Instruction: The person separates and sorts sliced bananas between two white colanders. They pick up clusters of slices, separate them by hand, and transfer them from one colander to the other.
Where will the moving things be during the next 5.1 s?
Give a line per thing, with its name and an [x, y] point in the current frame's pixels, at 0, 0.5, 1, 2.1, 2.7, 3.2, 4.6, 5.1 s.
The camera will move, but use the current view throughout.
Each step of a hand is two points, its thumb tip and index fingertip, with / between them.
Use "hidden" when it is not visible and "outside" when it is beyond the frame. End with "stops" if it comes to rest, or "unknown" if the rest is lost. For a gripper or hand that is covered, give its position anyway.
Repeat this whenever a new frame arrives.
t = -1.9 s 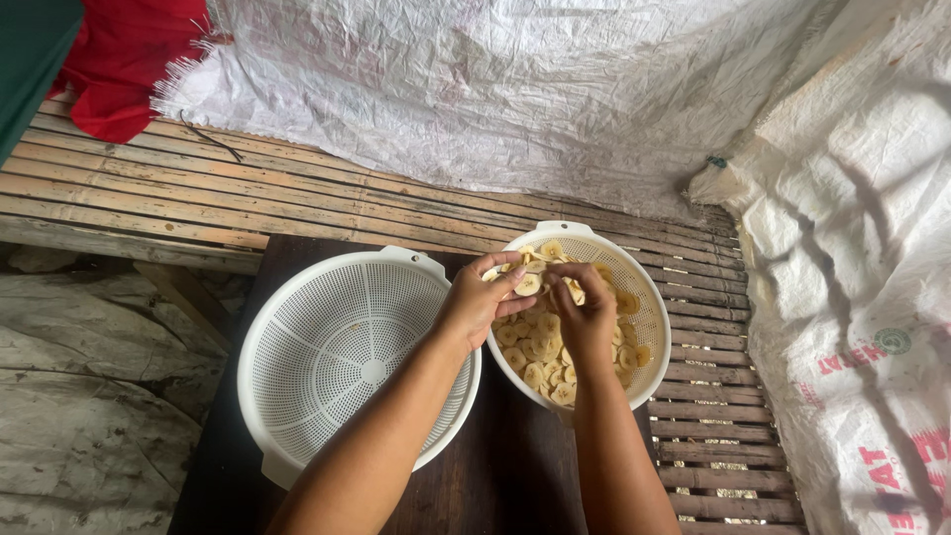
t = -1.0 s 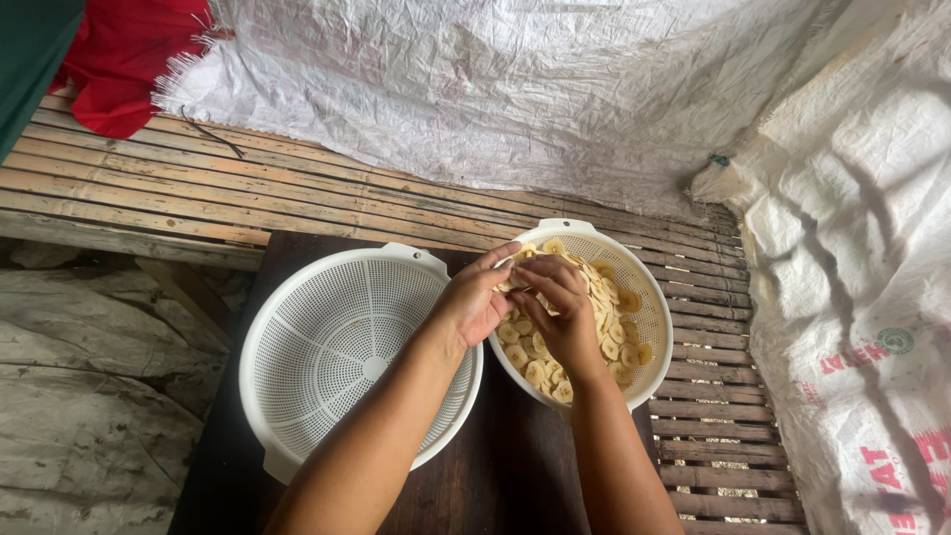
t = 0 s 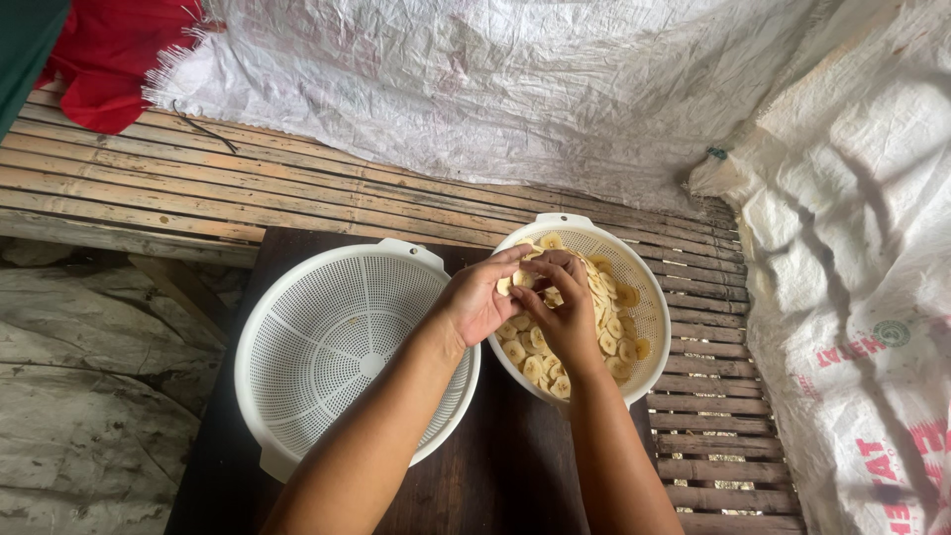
white colander full of banana slices: [578, 312] [578, 312] [578, 312] [578, 309] [547, 247] [340, 252] [384, 350] [384, 350]
mostly empty white colander: [358, 358] [358, 358] [358, 358] [358, 358] [370, 371] [522, 399] [593, 334] [596, 336]
left hand: [512, 265]/[533, 249] [518, 267]/[531, 255] [520, 269]/[535, 260] [502, 266]/[495, 255] [480, 222]/[472, 209] [267, 232]/[262, 214] [396, 367]/[433, 318] [386, 290]/[394, 280]
right hand: [513, 293]/[522, 267] [528, 287]/[533, 263] [537, 286]/[535, 260] [484, 333]/[474, 318] [477, 327]/[463, 278] [553, 292]/[532, 270] [612, 258]/[601, 237] [611, 260]/[602, 238]

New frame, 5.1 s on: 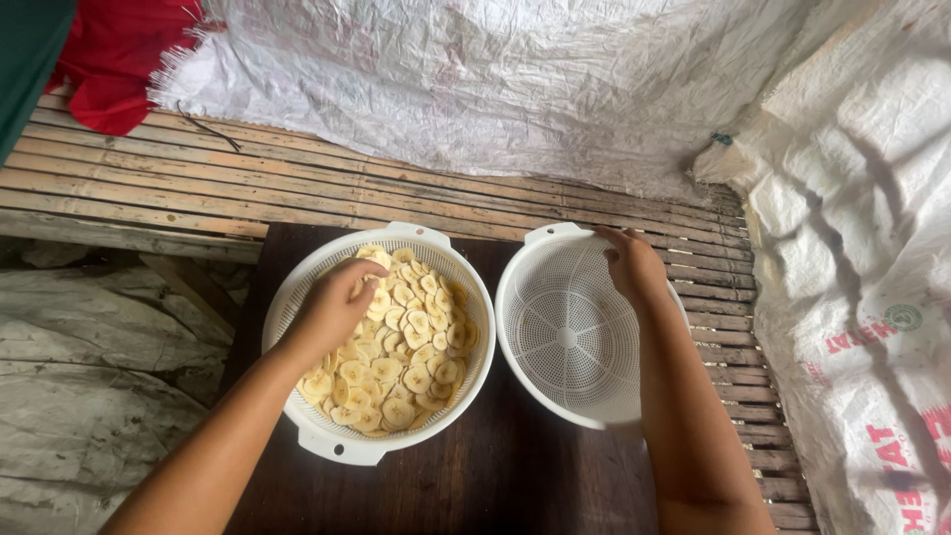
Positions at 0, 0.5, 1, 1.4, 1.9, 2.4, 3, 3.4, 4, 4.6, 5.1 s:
clump of stuck banana slices: [371, 267] [426, 254] [499, 264] [512, 283] [526, 294] [527, 297] [520, 287] [515, 288] [508, 294] [519, 294] [509, 289]
left hand: [380, 286]/[387, 276] [420, 239]/[434, 239] [490, 245]/[502, 238] [507, 264]/[517, 257] [526, 289]/[530, 255] [525, 291]/[536, 265] [517, 279]/[523, 253] [516, 275]/[521, 253] [509, 271]/[517, 252] [520, 281]/[534, 259] [504, 266]/[516, 246]
right hand: [605, 251]/[596, 229] [536, 258]/[534, 215] [586, 252]/[587, 224] [540, 289]/[532, 271] [550, 282]/[549, 247] [558, 269]/[554, 258] [585, 261]/[582, 248] [585, 262]/[583, 246] [515, 281]/[511, 256] [544, 273]/[546, 248] [550, 287]/[546, 262]

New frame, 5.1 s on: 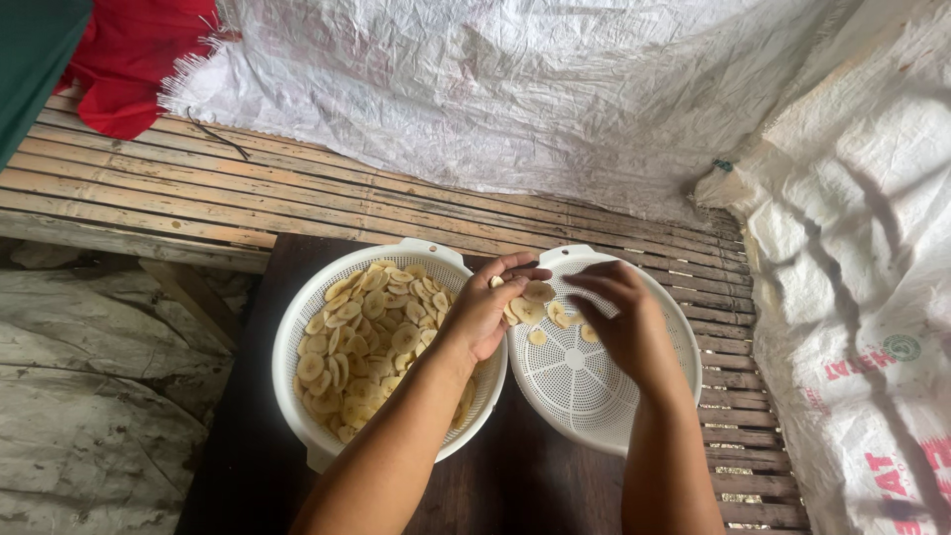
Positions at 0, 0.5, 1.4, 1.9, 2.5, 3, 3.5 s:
left hand: [522, 279]/[534, 259] [521, 277]/[531, 258] [529, 283]/[536, 258] [520, 276]/[528, 257] [517, 271]/[521, 249] [518, 272]/[524, 254] [538, 284]/[545, 275]
right hand: [571, 301]/[568, 276] [547, 301]/[545, 271] [567, 280]/[568, 261] [548, 304]/[547, 285] [565, 293]/[568, 274] [530, 314]/[522, 293] [558, 298]/[557, 271]

